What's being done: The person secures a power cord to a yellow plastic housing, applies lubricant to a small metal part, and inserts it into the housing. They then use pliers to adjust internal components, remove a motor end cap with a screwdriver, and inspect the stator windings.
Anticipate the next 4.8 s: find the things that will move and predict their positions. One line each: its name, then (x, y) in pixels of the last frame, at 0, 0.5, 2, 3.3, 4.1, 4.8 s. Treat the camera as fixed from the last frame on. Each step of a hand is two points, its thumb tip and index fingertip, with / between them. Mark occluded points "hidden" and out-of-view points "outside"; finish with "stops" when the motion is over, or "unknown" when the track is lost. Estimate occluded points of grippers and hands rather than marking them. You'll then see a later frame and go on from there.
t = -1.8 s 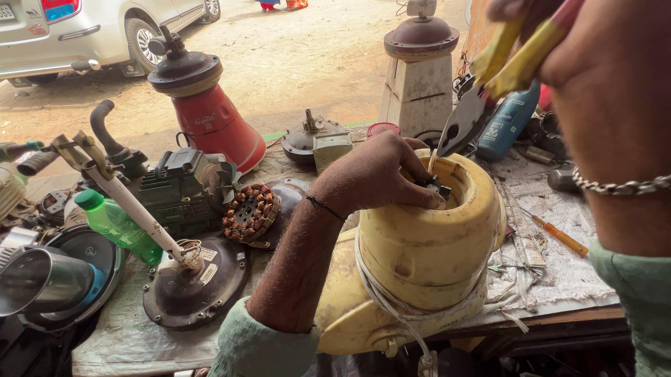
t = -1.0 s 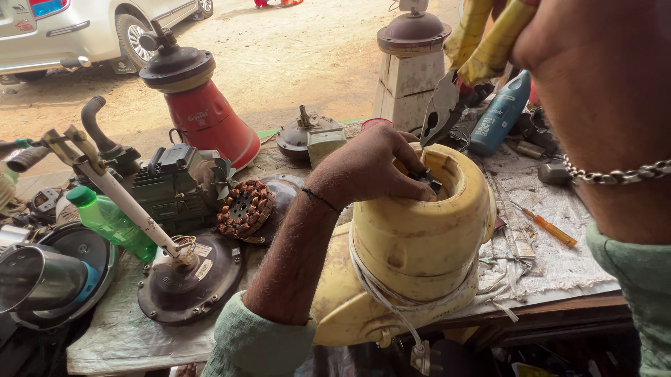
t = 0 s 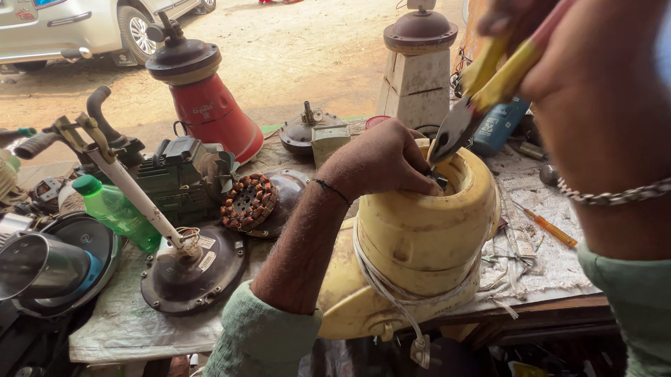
pliers with red and yellow handles: (480, 92) (496, 67) (582, 86) (501, 229) (505, 228) (508, 225)
left hand: (431, 192)/(419, 175) (408, 186)/(440, 166) (436, 192)/(419, 161) (435, 203)/(431, 167) (438, 192)/(426, 149) (441, 168)/(434, 142)
right hand: outside/(508, 11) outside/(543, 6) (602, 12)/(614, 23) (501, 246)/(559, 235) (516, 242)/(548, 244) (517, 243)/(548, 245)

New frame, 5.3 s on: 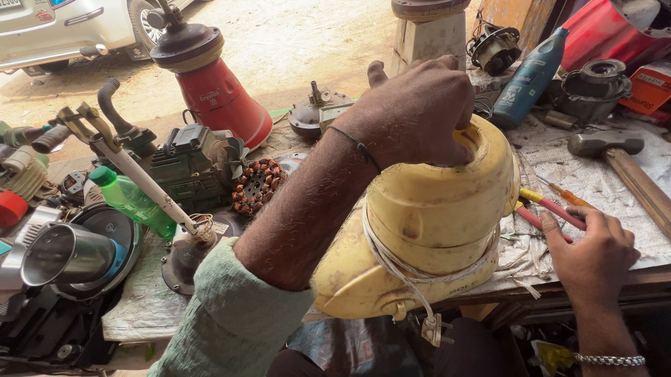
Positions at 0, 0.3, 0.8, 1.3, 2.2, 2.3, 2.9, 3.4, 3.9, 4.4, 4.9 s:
yellow plastic mixer housing with cord: (430, 222) (430, 223) (440, 222) (426, 219) (418, 182) (417, 177) (402, 182) (409, 150) (491, 12) outside (336, 9)
dusty round fan motor with shaft: (318, 113) (318, 113) (318, 113) (318, 113) (318, 113) (318, 113) (318, 113) (318, 113) (318, 113) (323, 118) (330, 124)
left hand: (450, 153)/(443, 125) (455, 142)/(452, 111) (453, 159)/(421, 121) (362, 196)/(343, 182) (412, 227)/(366, 162) (409, 208)/(361, 151) (359, 153)/(346, 124) (327, 68)/(308, 32) (323, 53)/(318, 27) outside (304, 2)/(294, 7)
right hand: (544, 220)/(577, 222) (529, 223)/(574, 220) (535, 224)/(585, 227) (517, 168)/(487, 177) (510, 146)/(478, 164) (509, 136)/(477, 146) (451, 100)/(469, 102) (492, 21)/(495, 42) outside outside outside

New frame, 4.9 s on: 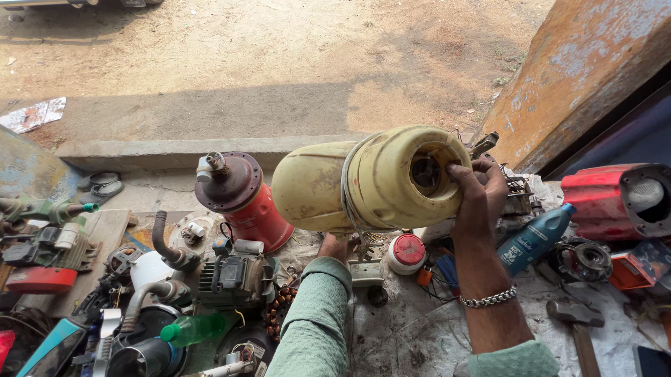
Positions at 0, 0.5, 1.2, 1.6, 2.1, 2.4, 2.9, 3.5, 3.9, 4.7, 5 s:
yellow plastic mixer housing with cord: (372, 180) (361, 165) (351, 200) (354, 207) stops
dusty round fan motor with shaft: (351, 246) (335, 238) (322, 277) (326, 290) (334, 302) (359, 333) outside outside (392, 372) (392, 372) (398, 373)
small metal shaft clamp: hidden hidden hidden hidden hidden (359, 332) outside outside (392, 371) (392, 371) (408, 364)
left hand: (347, 202)/(336, 200) (332, 215)/(326, 220) (321, 269)/(309, 281) (324, 283)/(312, 295) (337, 297)/(323, 313) (369, 339)/(351, 356) outside outside outside (346, 369)/(332, 349) outside/(354, 359)
right hand: (457, 168)/(467, 162) (444, 155)/(452, 159) (386, 180)/(406, 183) (381, 182)/(400, 179) (393, 187)/(415, 180) (419, 333)/(407, 310) outside/(429, 367) outside outside outside outside/(441, 376)

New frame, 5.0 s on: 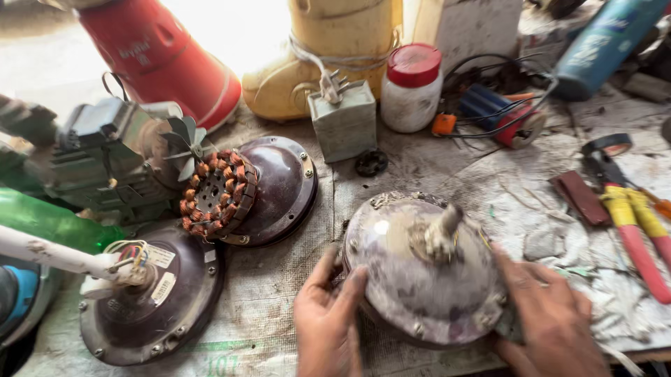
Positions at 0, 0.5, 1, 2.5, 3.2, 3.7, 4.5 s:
dusty round fan motor with shaft: (421, 267) (393, 273) (396, 292) (396, 300) stops
small metal shaft clamp: (438, 241) (458, 273) (443, 260) (374, 244) (256, 270) stops
left hand: (361, 277)/(337, 250) (368, 308)/(317, 292) (401, 344)/(367, 355) (393, 324)/(375, 261) (396, 347)/(353, 283) outside/(326, 308) outside/(359, 318)
right hand: (489, 336)/(505, 248) (447, 317)/(464, 253) (454, 340)/(484, 277) (492, 302)/(493, 274) (507, 299)/(505, 271) (525, 303)/(523, 277) outside

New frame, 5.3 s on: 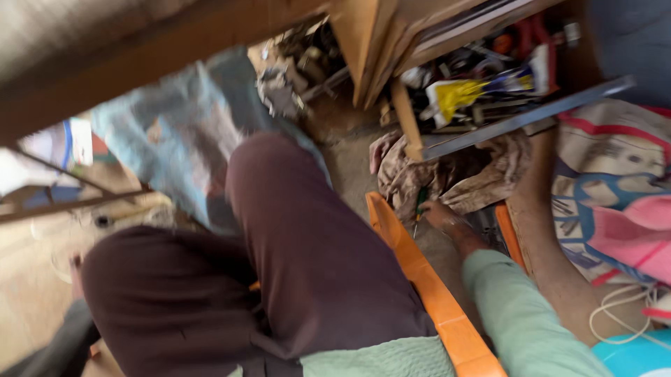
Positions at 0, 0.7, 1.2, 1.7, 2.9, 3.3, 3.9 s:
green-handled screwdriver: (419, 206) (440, 203) hidden hidden hidden hidden hidden
right hand: (415, 207)/(409, 202) (411, 190)/(421, 164) unknown

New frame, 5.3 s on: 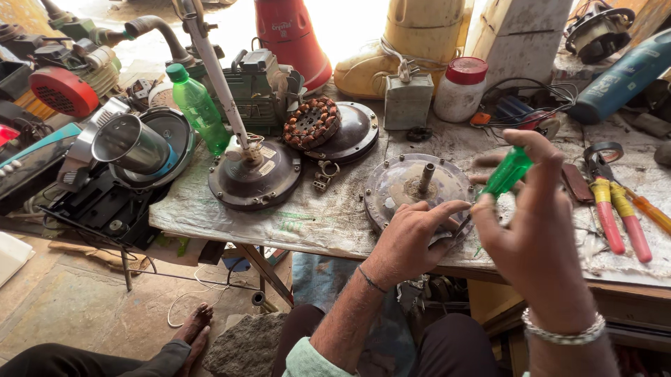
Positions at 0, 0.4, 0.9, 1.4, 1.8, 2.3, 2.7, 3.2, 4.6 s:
green-handled screwdriver: (493, 188) (484, 188) (490, 185) (485, 188) (491, 191) (497, 192) (541, 181) (526, 196) (451, 180)
small metal screw: hidden hidden hidden hidden (450, 233) (451, 239) (399, 216) (346, 192) (318, 203)
left hand: (448, 247)/(467, 203) (446, 245)/(465, 201) (443, 244)/(466, 201) (445, 244)/(465, 200) (444, 243)/(465, 202) (444, 244)/(465, 204) (440, 235)/(465, 212) (348, 198)/(344, 172) (426, 252)/(403, 203)
right hand: (471, 195)/(506, 130) (467, 192)/(499, 138) (472, 187)/(503, 133) (456, 190)/(496, 138) (476, 188)/(509, 136) (485, 186)/(520, 136) (522, 181)/(577, 146) (511, 189)/(546, 156) (451, 184)/(487, 144)

